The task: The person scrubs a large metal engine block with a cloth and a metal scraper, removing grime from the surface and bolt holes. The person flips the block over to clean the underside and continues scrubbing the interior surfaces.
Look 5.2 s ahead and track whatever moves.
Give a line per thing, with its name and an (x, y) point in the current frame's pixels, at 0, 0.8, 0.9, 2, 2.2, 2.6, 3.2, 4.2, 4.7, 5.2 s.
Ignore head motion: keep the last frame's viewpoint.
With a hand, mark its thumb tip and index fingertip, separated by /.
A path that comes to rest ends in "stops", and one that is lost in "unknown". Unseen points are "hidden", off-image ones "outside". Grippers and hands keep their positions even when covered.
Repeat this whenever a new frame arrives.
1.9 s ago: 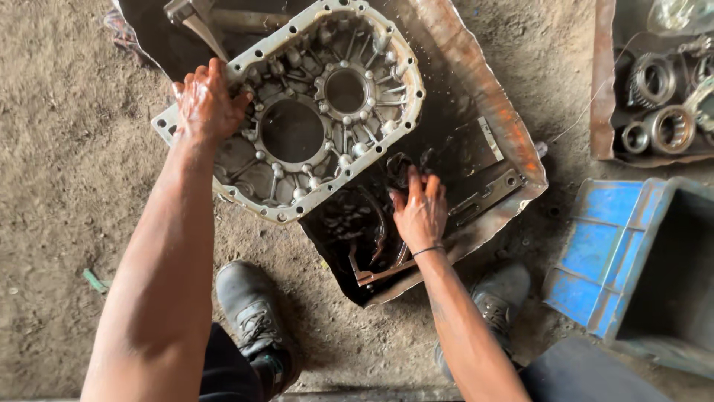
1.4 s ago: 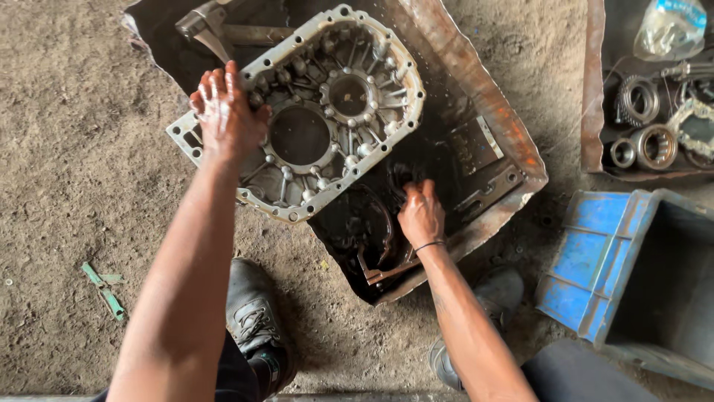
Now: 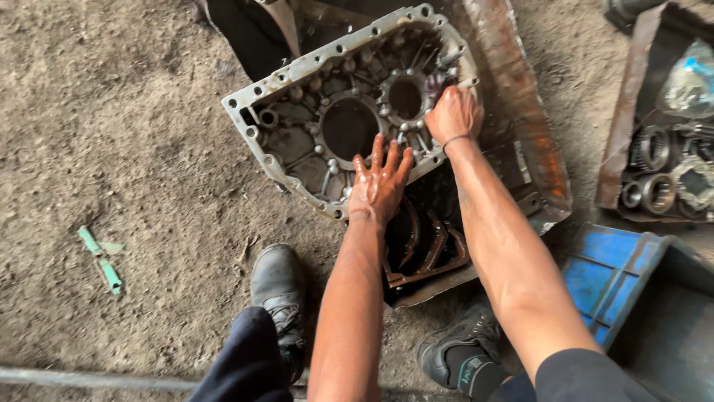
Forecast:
small dirty purplish cloth: (438, 86) (491, 101) (461, 99) (458, 82) (449, 87) (423, 39) (425, 36) (445, 75) (453, 84) (461, 93)
right hand: (437, 106)/(445, 102) (490, 92)/(497, 93) (470, 92)/(477, 80) (451, 99)/(456, 97) (453, 80)/(453, 82) (432, 62)/(424, 57) (422, 64)/(416, 47) (445, 86)/(444, 84) (443, 76)/(438, 54) (462, 90)/(464, 80)

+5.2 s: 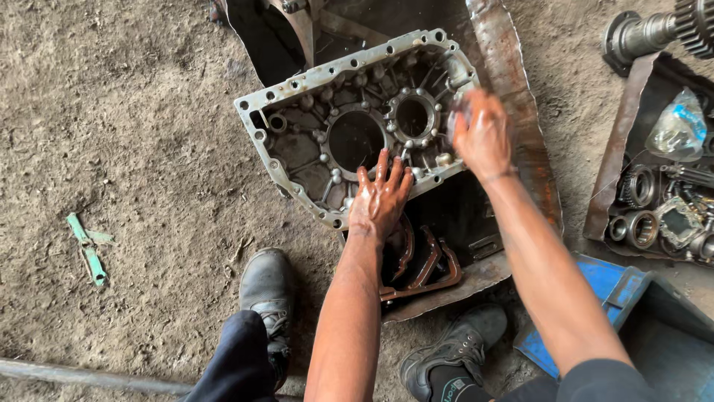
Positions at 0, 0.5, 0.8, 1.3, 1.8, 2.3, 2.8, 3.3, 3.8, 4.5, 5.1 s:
large silver metal engine housing: (364, 125) (361, 122) (363, 126) (362, 126) (360, 131) (365, 148) (408, 136) (415, 137) (433, 136) (463, 142) (462, 136)
small dirty purplish cloth: (460, 116) (439, 99) (446, 119) (445, 124) (445, 130) (427, 175) (434, 157) (416, 160) (420, 152) (453, 124) (458, 125)
left hand: (394, 193)/(405, 166) (394, 197)/(406, 165) (397, 193)/(407, 166) (394, 196)/(406, 169) (408, 209)/(404, 170) (361, 105)/(348, 77) (445, 118)/(445, 85) (421, 120)/(449, 66) (414, 132)/(450, 74) (445, 155)/(467, 99) (433, 155)/(468, 96)
right hand: (460, 114)/(463, 103) (443, 103)/(450, 94) (456, 126)/(456, 120) (443, 112)/(451, 111) (452, 131)/(454, 126) (426, 181)/(432, 171) (424, 173)/(434, 160) (418, 157)/(421, 157) (422, 154)/(424, 152) (446, 123)/(447, 121) (453, 123)/(451, 126)

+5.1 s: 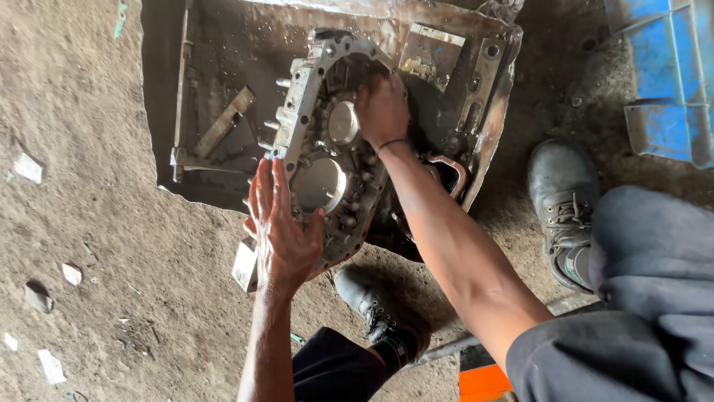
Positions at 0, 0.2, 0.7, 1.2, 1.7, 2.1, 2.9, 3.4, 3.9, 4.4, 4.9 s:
large silver metal engine housing: (324, 163) (323, 162) (321, 168) (313, 166) (313, 177) (310, 170) (306, 174) stops
small dirty purplish cloth: (369, 76) (354, 70) (352, 73) (350, 75) (366, 103) (352, 83) (349, 90) (347, 90) (343, 85) stops
left hand: (318, 214)/(273, 159) (319, 214)/(271, 159) (316, 216)/(270, 163) (313, 218)/(266, 165) (310, 225)/(262, 171) (309, 222)/(261, 170) (304, 225)/(256, 171) (303, 229)/(258, 174) (301, 230)/(259, 174) (300, 230)/(258, 174) (298, 226)/(259, 168)
right hand: (360, 87)/(368, 84) (355, 93)/(354, 73) (347, 106)/(359, 90) (349, 104)/(347, 81) (362, 98)/(367, 104) (352, 96)/(353, 75) (349, 96)/(348, 77) (340, 106)/(340, 98) (346, 108)/(338, 98) (346, 105)/(341, 96) (349, 100)/(344, 91)

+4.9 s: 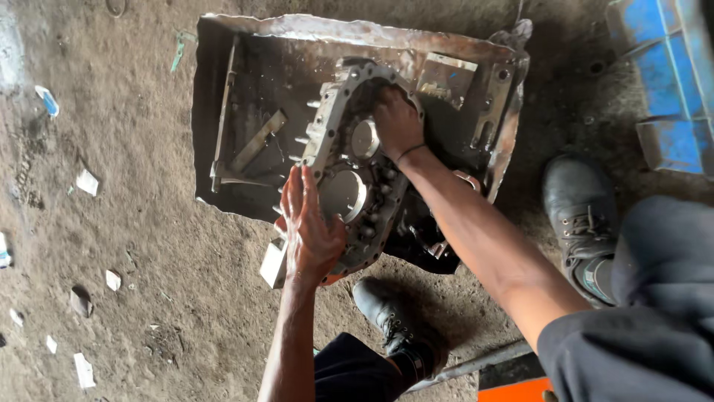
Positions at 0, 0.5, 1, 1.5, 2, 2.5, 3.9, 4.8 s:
small dirty purplish cloth: (377, 94) (364, 87) hidden hidden hidden hidden (396, 126) hidden
left hand: (334, 219)/(301, 163) (335, 215)/(301, 162) (336, 217)/(303, 165) (336, 223)/(305, 169) (342, 229)/(309, 173) (325, 209)/(296, 167) (320, 191)/(297, 152) (318, 195)/(297, 154)
right hand: (383, 108)/(378, 100) (369, 110)/(364, 100) (368, 108)/(363, 91) (368, 118)/(368, 106) (376, 96)/(379, 91) (364, 100)/(364, 92) (359, 99)/(364, 85) (364, 92)/(367, 85)

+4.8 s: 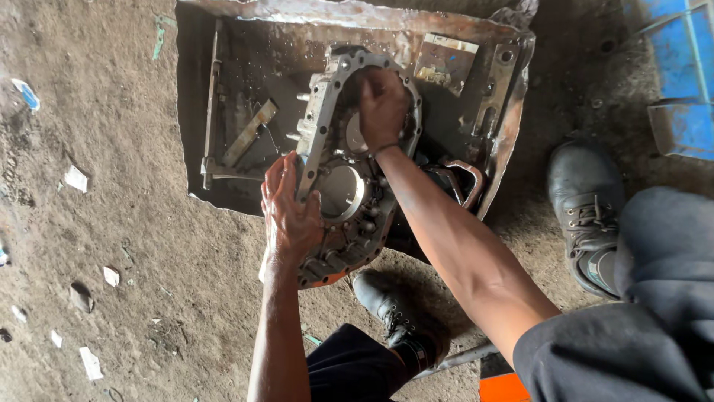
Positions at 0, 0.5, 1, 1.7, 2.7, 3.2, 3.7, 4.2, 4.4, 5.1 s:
large silver metal engine housing: (344, 169) (339, 168) (340, 173) (330, 183) (339, 198) (339, 189) (337, 192) (335, 180) (338, 175) (342, 175)
left hand: (313, 195)/(289, 151) (310, 198)/(289, 153) (311, 200)/(289, 159) (315, 210)/(290, 165) (327, 212)/(300, 173) (327, 209)/(302, 171) (327, 208)/(300, 171) (306, 208)/(290, 164) (306, 199)/(286, 154) (298, 196)/(280, 152)
right hand: (360, 83)/(362, 75) (352, 100)/(357, 87) (349, 85)/(354, 82) (365, 100)/(364, 89) (362, 107)/(365, 92) (381, 91)/(387, 85) (398, 87)/(386, 90) (363, 106)/(361, 100) (355, 96)/(358, 90) (339, 85)/(342, 71)

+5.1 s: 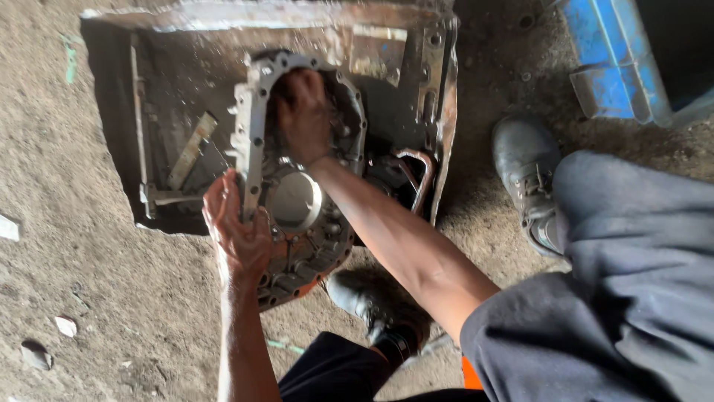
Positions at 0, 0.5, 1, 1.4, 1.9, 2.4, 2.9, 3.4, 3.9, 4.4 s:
small dirty purplish cloth: hidden (275, 92) (278, 108) (273, 105) (275, 92) (265, 97) (284, 89) (287, 93) (291, 89) (288, 95)
right hand: (278, 92)/(277, 77) (277, 100)/(272, 87) (279, 120)/(269, 102) (272, 114)/(268, 99) (271, 103)/(273, 91) (264, 107)/(260, 96) (283, 104)/(275, 91) (290, 118)/(283, 97) (296, 114)/(286, 101) (294, 121)/(279, 105)

